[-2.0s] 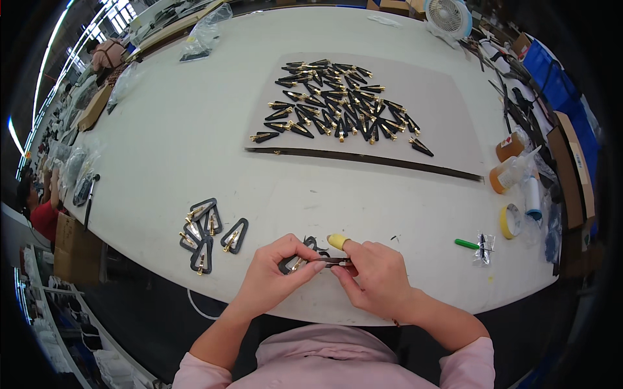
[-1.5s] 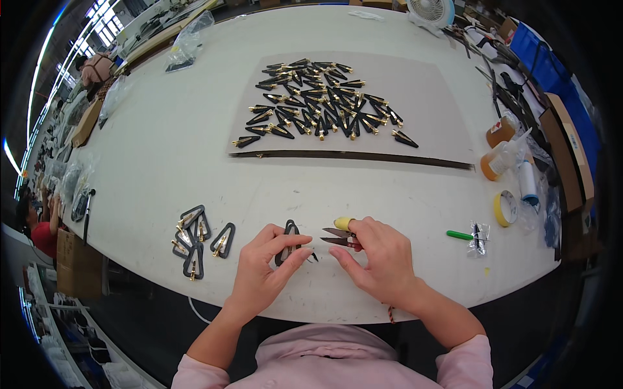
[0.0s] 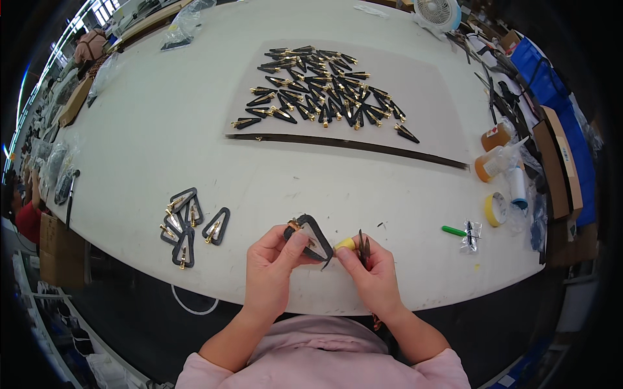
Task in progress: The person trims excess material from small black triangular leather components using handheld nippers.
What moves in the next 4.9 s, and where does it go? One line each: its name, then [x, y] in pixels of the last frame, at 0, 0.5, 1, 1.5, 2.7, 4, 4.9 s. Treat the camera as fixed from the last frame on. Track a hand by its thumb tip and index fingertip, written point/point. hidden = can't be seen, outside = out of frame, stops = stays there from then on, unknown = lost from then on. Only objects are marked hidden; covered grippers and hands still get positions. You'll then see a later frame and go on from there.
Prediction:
black triangular leather piece with gold clasp: [311, 238] [288, 244] [295, 252] [297, 252] [291, 252] [299, 257] [292, 240]
red-handled thread nippers: [364, 252] [324, 279] [326, 276] [329, 276] [320, 265] [321, 265] [325, 236]
left hand: [298, 234]/[307, 231] [278, 241]/[275, 243] [285, 248]/[280, 254] [290, 251]/[284, 257] [280, 252]/[276, 256] [289, 253]/[284, 259] [305, 252]/[307, 239]
right hand: [343, 250]/[338, 250] [330, 273]/[305, 286] [331, 264]/[307, 285] [332, 262]/[316, 287] [326, 261]/[310, 284] [324, 258]/[311, 281] [331, 240]/[337, 233]

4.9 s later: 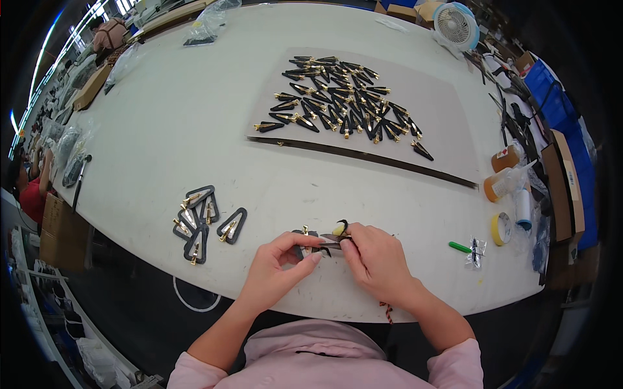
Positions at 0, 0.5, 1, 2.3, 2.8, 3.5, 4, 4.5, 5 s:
black triangular leather piece with gold clasp: [306, 243] [306, 240] [324, 255] [321, 268] [323, 268] [313, 272] [306, 279] [321, 276] [311, 276]
red-handled thread nippers: [338, 241] [338, 247] [361, 243] [337, 272] [340, 270] [336, 268] [369, 264] [362, 263] [348, 254]
left hand: [317, 255]/[320, 243] [318, 249]/[317, 245] [320, 275]/[326, 270] [322, 270]/[324, 260] [324, 269]/[324, 260] [315, 272]/[318, 262] [303, 285]/[306, 272] [316, 279]/[323, 272] [305, 277]/[311, 273]
right hand: [343, 245]/[349, 239] [345, 257]/[346, 240] [337, 257]/[340, 255] [344, 265]/[332, 280] [343, 266]/[334, 279] [342, 271]/[334, 286] [355, 276]/[352, 276] [338, 278]/[345, 279] [342, 266]/[343, 269]

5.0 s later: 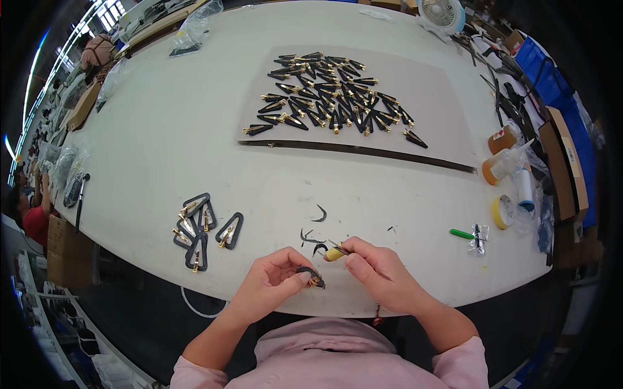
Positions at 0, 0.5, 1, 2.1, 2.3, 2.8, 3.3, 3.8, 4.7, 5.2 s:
black triangular leather piece with gold clasp: [311, 276] [292, 258] [297, 244] [321, 275] [316, 270] [327, 282] [327, 288] [329, 294] [319, 280] [301, 259]
red-handled thread nippers: [346, 252] [329, 254] [368, 246] [366, 257] [360, 280] [358, 287] [362, 290] [338, 322] [353, 270] [329, 278]
left hand: [305, 278]/[311, 273] [313, 269]/[310, 253] [304, 242]/[303, 243] [316, 276]/[317, 273] [312, 271]/[312, 270] [321, 281]/[324, 279] [323, 281]/[323, 284] [330, 292]/[330, 294] [317, 287]/[321, 274] [293, 259]/[298, 253]
right hand: [340, 265]/[342, 267] [339, 262]/[339, 247] [360, 257]/[365, 239] [339, 278]/[343, 274] [335, 290]/[339, 275] [329, 294]/[337, 283] [345, 302]/[340, 284] [347, 317]/[333, 309] [334, 285]/[340, 283] [329, 281]/[328, 279]

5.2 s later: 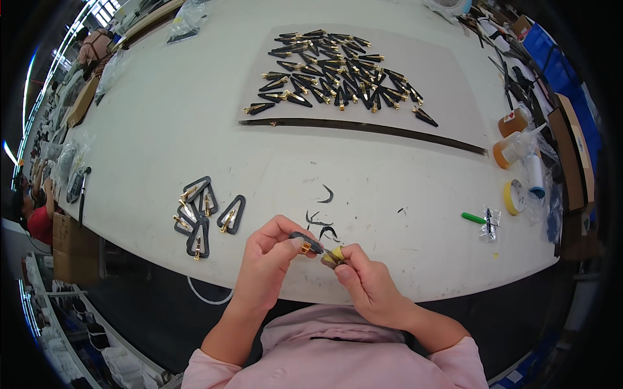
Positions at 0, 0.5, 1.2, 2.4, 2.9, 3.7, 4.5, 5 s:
black triangular leather piece with gold clasp: [307, 243] [312, 247] [314, 245] [311, 248] [310, 256] [303, 262] [313, 271] [315, 270]
red-handled thread nippers: [337, 263] [337, 257] [336, 253] [336, 254] [334, 262] [339, 284] [330, 275] [330, 273]
left hand: [298, 243]/[303, 236] [306, 248]/[312, 241] [311, 246]/[313, 240] [305, 248]/[308, 240] [305, 256]/[308, 248] [304, 263]/[298, 256] [310, 274]/[304, 260] [312, 275]/[306, 259]
right hand: [337, 267]/[336, 264] [340, 258]/[330, 266] [345, 248]/[332, 266] [340, 255]/[329, 272] [339, 264]/[332, 280] [346, 289]/[343, 288] [338, 271]/[331, 287] [334, 274]/[331, 285]

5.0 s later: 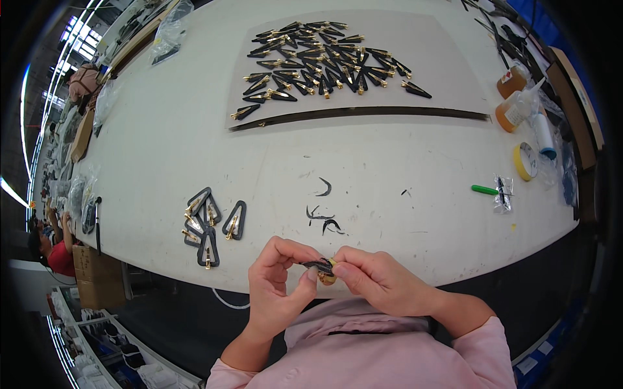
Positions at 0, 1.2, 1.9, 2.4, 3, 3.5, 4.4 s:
black triangular leather piece with gold clasp: [319, 267] [307, 262] [320, 267] [324, 265] [323, 267] [311, 262] [324, 236]
red-handled thread nippers: [335, 268] [344, 273] [340, 263] [344, 260] [347, 260] [369, 225] [353, 204]
left hand: [316, 272]/[308, 257] [305, 265]/[301, 253] [320, 273]/[318, 263] [325, 271]/[323, 262] [325, 276]/[321, 267] [315, 270]/[314, 258] [326, 238]/[331, 214]
right hand: [338, 269]/[338, 280] [351, 269]/[341, 281] [336, 268]/[342, 265] [341, 266]/[346, 266] [346, 265]/[350, 268] [370, 232]/[374, 231] [328, 214]/[356, 208]

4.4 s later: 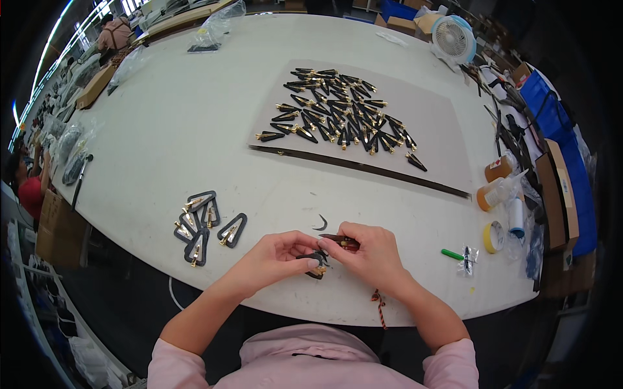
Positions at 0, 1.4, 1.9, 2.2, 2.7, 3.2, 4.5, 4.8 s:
red-handled thread nippers: [344, 242] [374, 253] [345, 272] stops
left hand: [317, 264]/[323, 246] [328, 261]/[326, 252] [317, 259]/[314, 258] [315, 260]/[309, 261] [318, 261]/[310, 262] [316, 261]/[310, 263] [320, 259]/[316, 257] [318, 261]/[316, 257]
right hand: [322, 245]/[344, 246] [353, 253]/[349, 260] [354, 262]/[332, 276] [351, 261]/[332, 276] [349, 261]/[334, 275] [347, 262]/[332, 273] [346, 263]/[341, 278] [346, 265]/[341, 281]

